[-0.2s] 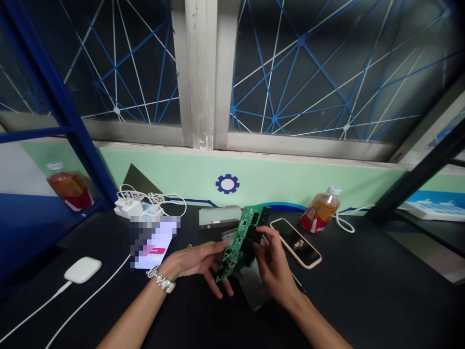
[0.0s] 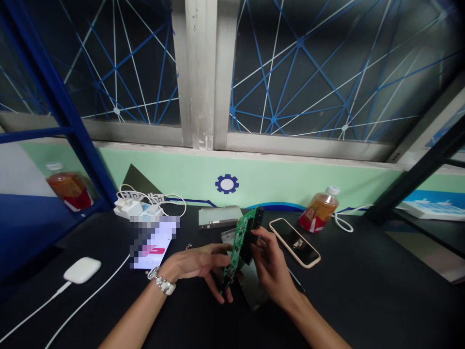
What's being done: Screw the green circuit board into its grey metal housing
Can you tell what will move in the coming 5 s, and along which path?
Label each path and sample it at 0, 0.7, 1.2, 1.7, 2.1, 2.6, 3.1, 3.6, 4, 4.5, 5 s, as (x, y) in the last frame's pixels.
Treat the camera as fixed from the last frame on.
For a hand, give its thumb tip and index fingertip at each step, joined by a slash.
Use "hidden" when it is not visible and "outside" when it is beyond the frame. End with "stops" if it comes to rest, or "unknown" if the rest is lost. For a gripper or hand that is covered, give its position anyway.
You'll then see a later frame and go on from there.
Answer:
green circuit board: (241, 246) (237, 249) (233, 234) (233, 230) (231, 224) (233, 251) (236, 249) (236, 250) (234, 241) (231, 248) (240, 245)
left hand: (233, 265)/(246, 255) (225, 255)/(220, 205) (217, 235)/(211, 208) (220, 234)/(212, 232) (213, 227)/(216, 228) (220, 242)/(224, 236) (233, 247)/(238, 229) (238, 248)/(239, 225) (218, 233)/(224, 215) (223, 240)/(227, 219) (233, 240)/(235, 222)
right hand: (254, 249)/(252, 235) (264, 238)/(251, 247) (252, 243)/(255, 257) (251, 241)/(250, 249) (254, 238)/(251, 233) (253, 246)/(253, 218) (249, 247)/(254, 218) (241, 265)/(243, 227) (251, 254)/(243, 230) (240, 256)/(232, 237) (244, 254)/(233, 240)

